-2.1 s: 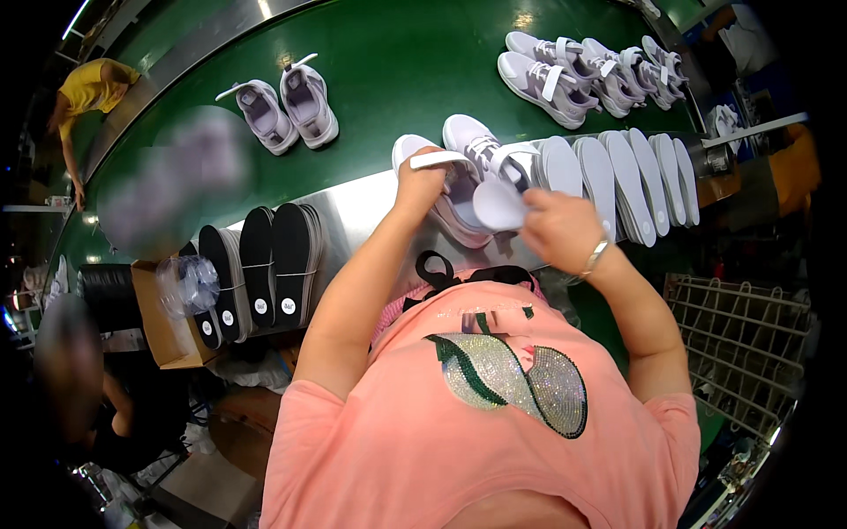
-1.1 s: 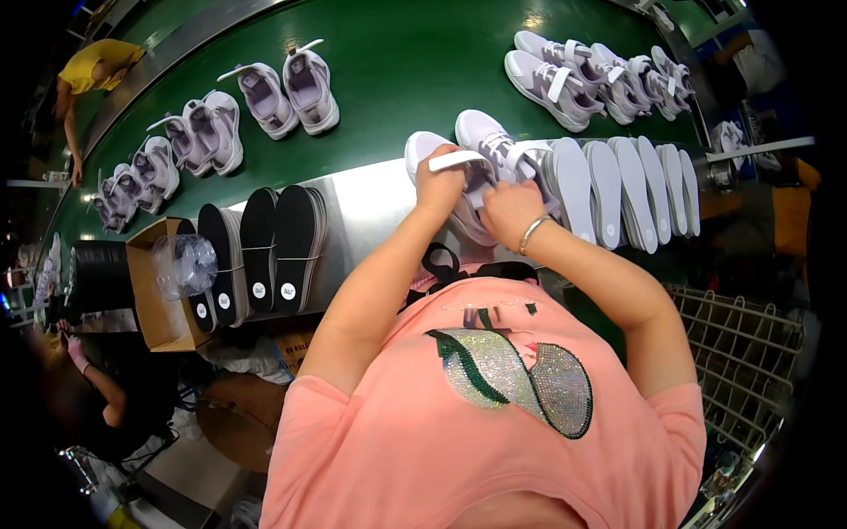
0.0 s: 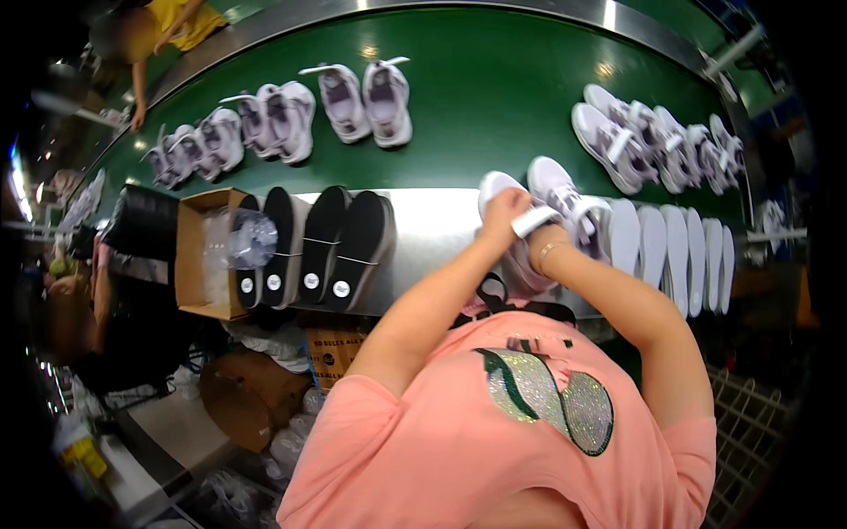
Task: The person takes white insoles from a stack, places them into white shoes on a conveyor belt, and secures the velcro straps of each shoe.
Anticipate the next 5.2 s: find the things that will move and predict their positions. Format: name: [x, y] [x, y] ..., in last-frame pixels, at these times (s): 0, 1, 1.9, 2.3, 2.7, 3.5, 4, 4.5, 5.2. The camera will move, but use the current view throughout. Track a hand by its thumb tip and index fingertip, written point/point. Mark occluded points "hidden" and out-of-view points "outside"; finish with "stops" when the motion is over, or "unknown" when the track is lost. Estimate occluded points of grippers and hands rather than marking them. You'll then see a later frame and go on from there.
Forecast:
white and lilac velcro sneaker: [517, 235] [489, 222] [504, 212] stops
white and lilac velcro sneaker: [566, 201] [566, 201] [556, 214] [564, 222] [568, 231] [569, 237] [567, 236] [570, 238] [574, 236]
white insole: [651, 247] [651, 247] [651, 247] [655, 252] [674, 255] [603, 258] hidden hidden hidden
left hand: [527, 196]/[526, 199] [495, 185]/[496, 181] [290, 178]/[256, 165] [577, 239]/[578, 194] [579, 219]/[578, 202] [581, 219]/[571, 208] [578, 213]/[571, 212] [577, 213]/[569, 209] [588, 218]/[582, 207]
right hand: [537, 253]/[530, 239] [558, 227]/[550, 232] [583, 256]/[586, 243] [644, 260]/[660, 259] [668, 256]/[668, 264] [604, 288]/[611, 278] [577, 267]/[577, 268] [591, 282]/[592, 280] [612, 239]/[607, 247]

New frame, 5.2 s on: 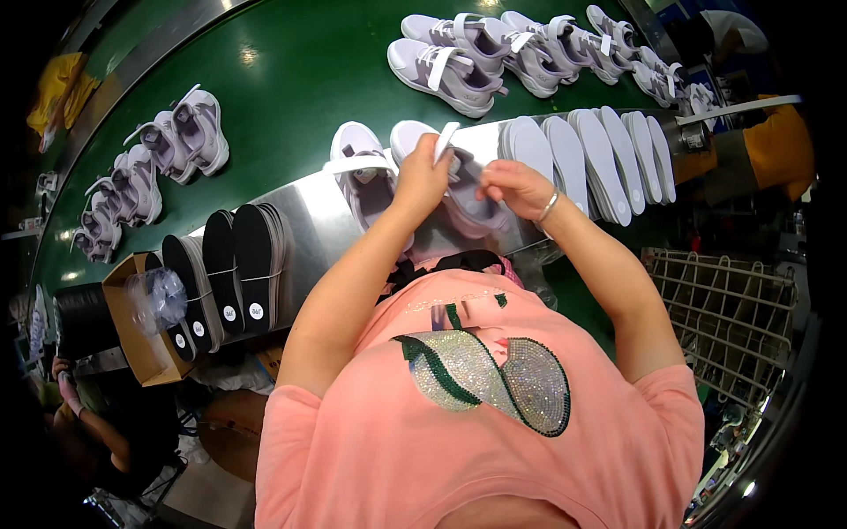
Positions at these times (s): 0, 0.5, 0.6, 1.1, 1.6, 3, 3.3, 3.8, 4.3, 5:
white and lilac velcro sneaker: [447, 179] [449, 175] [450, 176] [421, 160] [440, 172] [264, 99] stops
white and lilac velcro sneaker: [442, 77] [442, 77] [442, 77] [442, 77] [442, 77] [426, 77] [422, 78] [411, 133] [419, 155] [429, 169]
white and lilac velcro sneaker: [454, 37] [454, 37] [454, 37] [454, 37] [454, 37] [410, 36] [409, 36] [417, 102] [490, 134] [490, 134]
white insole: [532, 149] [532, 149] [532, 149] [532, 149] hidden hidden hidden hidden [545, 168] [490, 180]
clear blue plastic bottle: [157, 299] [157, 299] [157, 299] [157, 299] [152, 315] [139, 298] [123, 317] [169, 296] [172, 288] [172, 288]
left hand: [453, 155]/[444, 146] [450, 191]/[461, 165] [452, 194]/[463, 169] [502, 200]/[493, 188] [140, 310]/[126, 318] [150, 304]/[151, 315] [128, 346]/[134, 336] [181, 312]/[174, 320] [448, 206]/[434, 182] [438, 133]/[436, 135]
right hand: [486, 169]/[485, 179] [523, 175]/[515, 184] [521, 179]/[511, 186] [496, 189]/[492, 196] [478, 188]/[474, 169] [474, 106]/[474, 86] [469, 106]/[470, 87] [454, 154]/[469, 143] [537, 181]/[551, 163] [531, 210]/[539, 210]

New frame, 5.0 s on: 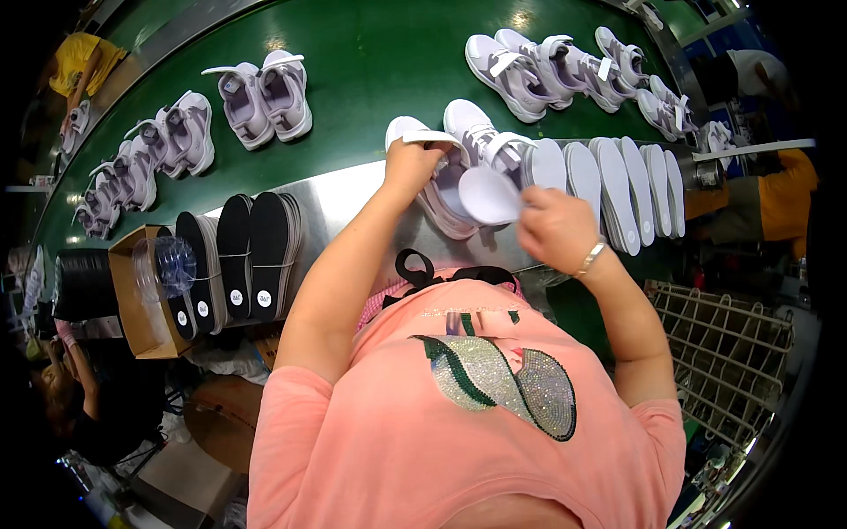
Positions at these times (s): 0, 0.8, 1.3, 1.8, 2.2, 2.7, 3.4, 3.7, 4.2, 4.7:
white and lilac velcro sneaker: [433, 179] [439, 186] [444, 188] [451, 188] [458, 184] [448, 190] [455, 174] stops
white and lilac velcro sneaker: [486, 145] [486, 145] [486, 145] [486, 145] [486, 145] [486, 145] [508, 155] [507, 155] [508, 165] [521, 181]
white insole: [491, 196] [461, 196] hidden hidden hidden [463, 223] [442, 215] [442, 215] hidden hidden
white insole: [582, 176] [582, 176] [582, 176] [582, 176] [582, 176] [582, 176] [582, 176] [582, 176] [600, 185] [604, 223]
left hand: [445, 145]/[443, 147] [453, 150]/[450, 155] [454, 146]/[450, 155] [458, 146]/[455, 155] [461, 145]/[461, 157] [437, 138]/[442, 149] [256, 196]/[257, 188] [253, 174]/[216, 162] [498, 178]/[498, 141] [526, 171]/[516, 160]
right hand: [526, 227]/[534, 227] [471, 213]/[471, 208] [475, 213]/[472, 208] [480, 215]/[478, 207] [477, 226]/[480, 213] [490, 174]/[488, 188] [543, 186]/[542, 182] [517, 214]/[521, 201] [591, 200]/[608, 196] [599, 212]/[598, 230]

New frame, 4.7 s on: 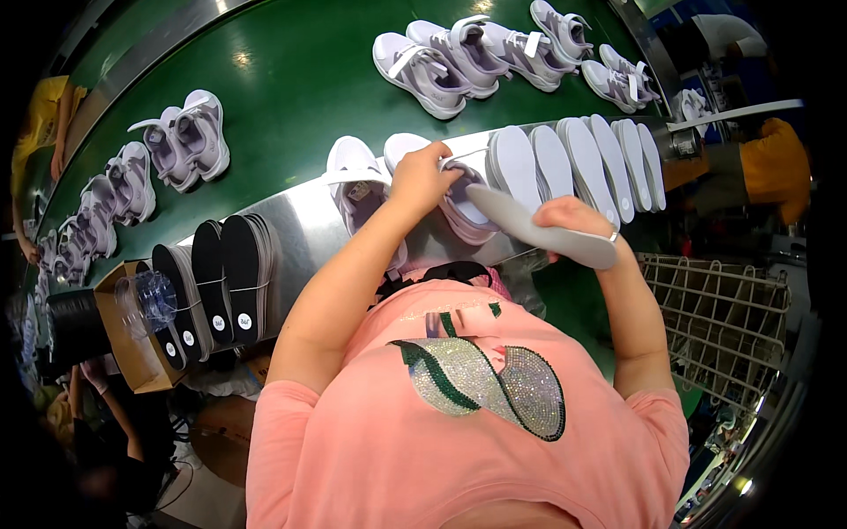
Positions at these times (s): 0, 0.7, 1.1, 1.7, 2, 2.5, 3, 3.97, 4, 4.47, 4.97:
white and lilac velcro sneaker: [360, 188] [360, 188] [360, 188] [360, 188] [360, 188] [360, 188] [360, 188] [272, 115] [260, 110] [256, 122] [256, 122]
white and lilac velcro sneaker: [441, 189] [448, 193] [450, 192] [460, 192] [464, 191] [467, 190] [474, 191] [330, 113] [319, 104] [296, 99] [296, 99]
white and lilac velcro sneaker: [418, 75] [418, 75] [418, 75] [418, 75] [418, 75] [418, 75] [418, 75] [418, 75] [418, 75] [410, 83] [444, 166]
white and lilac velcro sneaker: [454, 58] [454, 58] [454, 58] [454, 58] [454, 58] [454, 58] [454, 58] [454, 58] [454, 58] [444, 62] [489, 145]
white insole: [540, 227] [489, 211] hidden hidden hidden [488, 211] hidden hidden hidden hidden hidden
left hand: [459, 172]/[448, 161] [461, 164]/[450, 165] [461, 164]/[452, 164] [470, 162]/[460, 164] [472, 162]/[461, 162] [478, 160]/[467, 156] [265, 185]/[260, 176] [313, 121]/[282, 88] [301, 112]/[266, 83] [772, 351]/[805, 328] [731, 430]/[756, 403]
right hand: [541, 212]/[542, 231] [516, 242]/[521, 229] [473, 217]/[475, 215] [487, 219]/[486, 214] [498, 235]/[497, 223] [516, 175]/[513, 189] [521, 189]/[514, 179] [462, 130]/[463, 107] [459, 121]/[460, 98] [455, 117]/[460, 105] [497, 220]/[500, 196]

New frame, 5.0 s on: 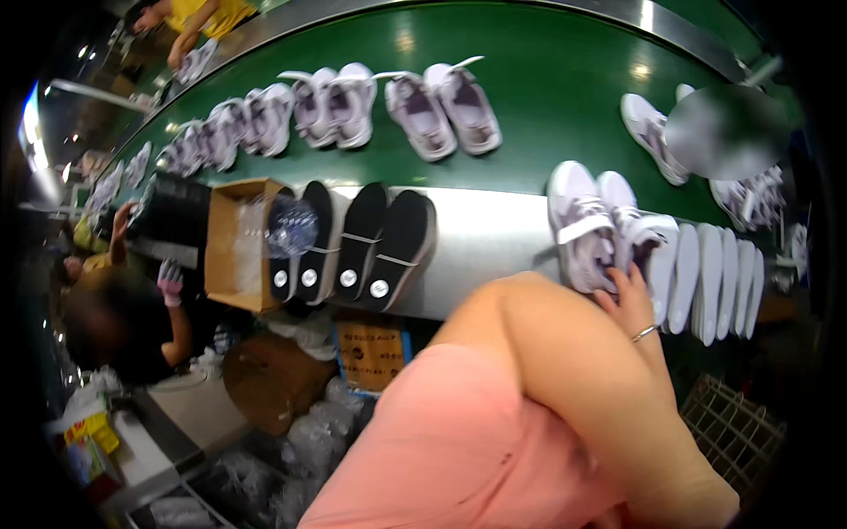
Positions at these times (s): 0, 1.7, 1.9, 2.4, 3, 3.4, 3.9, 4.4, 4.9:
white and lilac velcro sneaker: [582, 227] [591, 244] [589, 244] [593, 247] [596, 247] [589, 247] [554, 215] stops
white and lilac velcro sneaker: [627, 225] [660, 237] stops
white insole: hidden [616, 271] [614, 264] hidden hidden hidden hidden [552, 250] hidden
right hand: [605, 295]/[617, 274] [614, 290]/[624, 282] [618, 291]/[622, 284] [600, 282]/[598, 277] [611, 297]/[609, 291] [611, 241]/[602, 245] [646, 276]/[641, 281] [649, 290]/[655, 281] [689, 280]/[700, 279]

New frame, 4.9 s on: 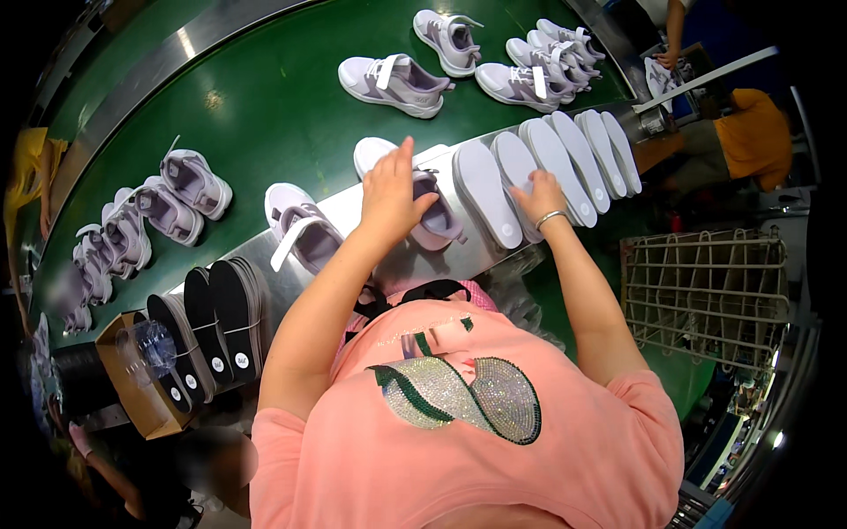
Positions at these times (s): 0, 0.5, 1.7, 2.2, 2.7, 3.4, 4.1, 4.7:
white and lilac velcro sneaker: [410, 194] [417, 207] [422, 202] [428, 201] [437, 197] [442, 197] [432, 206] [391, 205]
white insole: [519, 176] [517, 200] hidden hidden hidden hidden hidden [408, 225]
left hand: [427, 193]/[410, 148] [403, 172]/[397, 172] [420, 174]/[412, 170] [424, 170]/[414, 168] [430, 167]/[423, 168] [439, 166]/[433, 169] [415, 196]/[416, 190] [330, 244]/[296, 220]
right hand: [514, 190]/[529, 180] [519, 191]/[520, 208] [453, 222]/[456, 220] [464, 222]/[465, 217] [449, 196]/[446, 201] [446, 178]/[449, 192] [478, 195]/[469, 193] [422, 232]/[421, 222]

